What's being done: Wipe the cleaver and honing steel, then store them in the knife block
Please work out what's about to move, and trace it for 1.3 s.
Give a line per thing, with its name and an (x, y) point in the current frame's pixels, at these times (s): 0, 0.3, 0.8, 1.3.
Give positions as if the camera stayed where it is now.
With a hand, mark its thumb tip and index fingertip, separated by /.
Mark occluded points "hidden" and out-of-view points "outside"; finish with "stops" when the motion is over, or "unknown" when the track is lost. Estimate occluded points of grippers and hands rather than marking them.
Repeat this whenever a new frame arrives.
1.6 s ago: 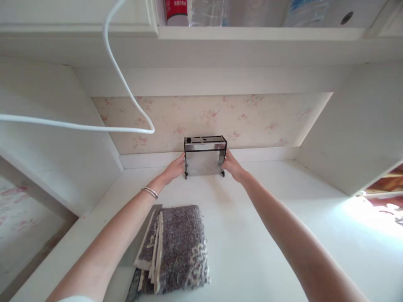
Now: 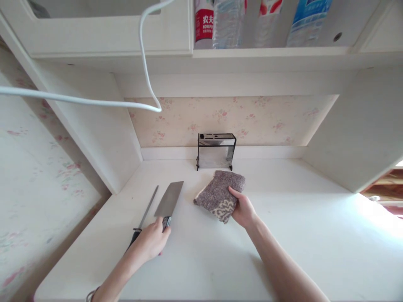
gray-brown patterned towel: (219, 195) (235, 180) (228, 189) (228, 187)
cleaver with dark handle: (168, 206) (190, 188) (214, 183) (211, 187)
left hand: (168, 226)/(166, 231) (192, 213)/(190, 211) (217, 216)/(217, 205) (216, 216)/(214, 205)
right hand: (228, 189)/(223, 187) (234, 188)/(234, 178) (229, 191)/(226, 191) (233, 189)/(231, 184)

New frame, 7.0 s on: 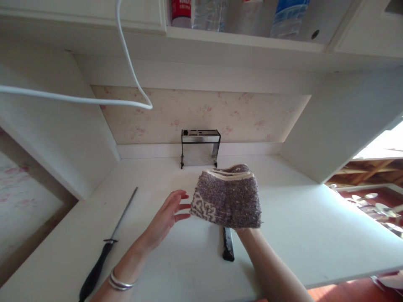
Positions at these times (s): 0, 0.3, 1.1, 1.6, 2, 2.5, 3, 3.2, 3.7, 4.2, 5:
gray-brown patterned towel: (228, 198) (198, 210) (178, 210) (180, 197) (180, 199) (172, 192) (146, 188) (144, 189) (133, 193) (137, 195) (145, 201)
honing steel with black handle: (111, 239) (111, 239) (111, 239) (111, 239) (111, 239) (110, 220) (141, 205) (153, 208) (152, 210) (154, 214) (156, 226)
left hand: (181, 197)/(188, 194) (183, 206)/(186, 197) (161, 206)/(161, 196) (183, 214)/(182, 197) (183, 215)/(187, 202) (162, 192)/(167, 191) (125, 187)/(151, 186) (118, 187)/(140, 180) (116, 197)/(139, 192) (129, 197)/(141, 205) (124, 192)/(152, 190)
right hand: (242, 196)/(233, 190) (210, 196)/(207, 191) (196, 199)/(197, 197) (193, 188)/(198, 181) (88, 277)/(95, 260) (62, 262)/(78, 264) (147, 239)/(148, 216) (158, 242)/(155, 231) (154, 243)/(154, 231) (145, 245)/(144, 243) (143, 243)/(142, 255)

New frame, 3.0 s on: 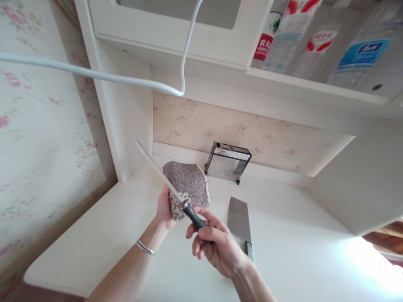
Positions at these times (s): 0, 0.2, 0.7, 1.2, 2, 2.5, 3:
gray-brown patterned towel: (187, 186) (186, 187) (176, 188) (178, 191) (186, 198) (179, 196) (171, 193)
honing steel with black handle: (180, 200) (189, 206) (186, 208) (185, 213) (186, 225) (177, 228) (175, 230)
left hand: (171, 181)/(190, 186) (167, 180)/(184, 178) (164, 187)/(180, 189) (173, 191)/(180, 200) (170, 185)/(193, 190) unknown
right hand: (199, 232)/(194, 212) (203, 239)/(197, 228) (196, 238)/(194, 228) (186, 238)/(180, 236) (184, 236)/(180, 246) (171, 239)/(173, 246) (177, 251)/(179, 265)

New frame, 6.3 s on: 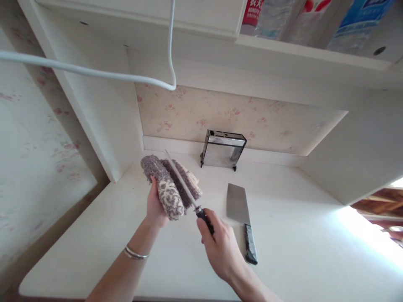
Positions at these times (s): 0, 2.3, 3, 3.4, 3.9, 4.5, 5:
gray-brown patterned towel: (170, 186) (215, 220) (292, 226) stops
cleaver with dark handle: (240, 213) (240, 213) (240, 213) (240, 213) (240, 213) (272, 148) (258, 120)
honing steel with black handle: (195, 205) (216, 212) stops
right hand: (202, 220)/(199, 221) (229, 218)/(226, 198) (307, 225)/(302, 217) (291, 230)/(281, 221) (265, 243)/(251, 240) (294, 139)/(292, 142) (282, 108)/(278, 113)

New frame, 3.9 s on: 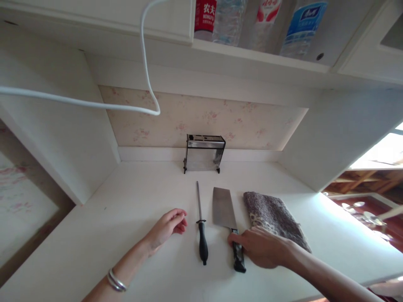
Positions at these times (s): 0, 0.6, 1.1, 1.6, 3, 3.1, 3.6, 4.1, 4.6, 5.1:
cleaver with dark handle: (226, 217) (246, 149) (232, 122) (234, 123) (221, 137) stops
honing steel with black handle: (201, 221) (201, 221) (201, 221) (201, 221) (201, 221) (201, 220) (211, 190) (193, 104) (194, 106) (209, 114)
left hand: (185, 215)/(187, 217) (185, 217)/(188, 220) (183, 216)/(186, 221) (184, 216)/(185, 221) (196, 232)/(212, 226) (201, 235)/(213, 236) (216, 188)/(217, 189) (203, 97)/(196, 97) (203, 98)/(198, 98) (218, 109)/(214, 110)
right hand: (249, 248)/(236, 246) (261, 140)/(261, 142) (250, 110)/(247, 115) (248, 106)/(249, 112) (215, 131)/(219, 132) (218, 130)/(222, 131) (232, 163)/(229, 164) (229, 176)/(226, 177) (226, 178)/(223, 180) (226, 180)/(223, 182)

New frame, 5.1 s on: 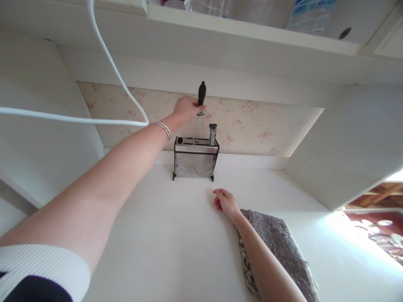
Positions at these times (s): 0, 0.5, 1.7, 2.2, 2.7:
steel knife block with black frame: (196, 159) (196, 159) (200, 162) (243, 163) (259, 173)
cleaver with dark handle: (212, 140) (212, 140) (217, 141) (268, 142) (288, 154)
honing steel with black handle: (200, 114) (197, 137) (203, 141) (248, 144) (265, 154)
left hand: (206, 108)/(202, 109) (202, 135)/(198, 137) (179, 158)/(180, 150) (222, 174)/(221, 151) unknown
right hand: (216, 191)/(213, 194) (216, 191)/(213, 194) (215, 153)/(216, 148) (263, 157)/(264, 148) (282, 170)/(282, 160)

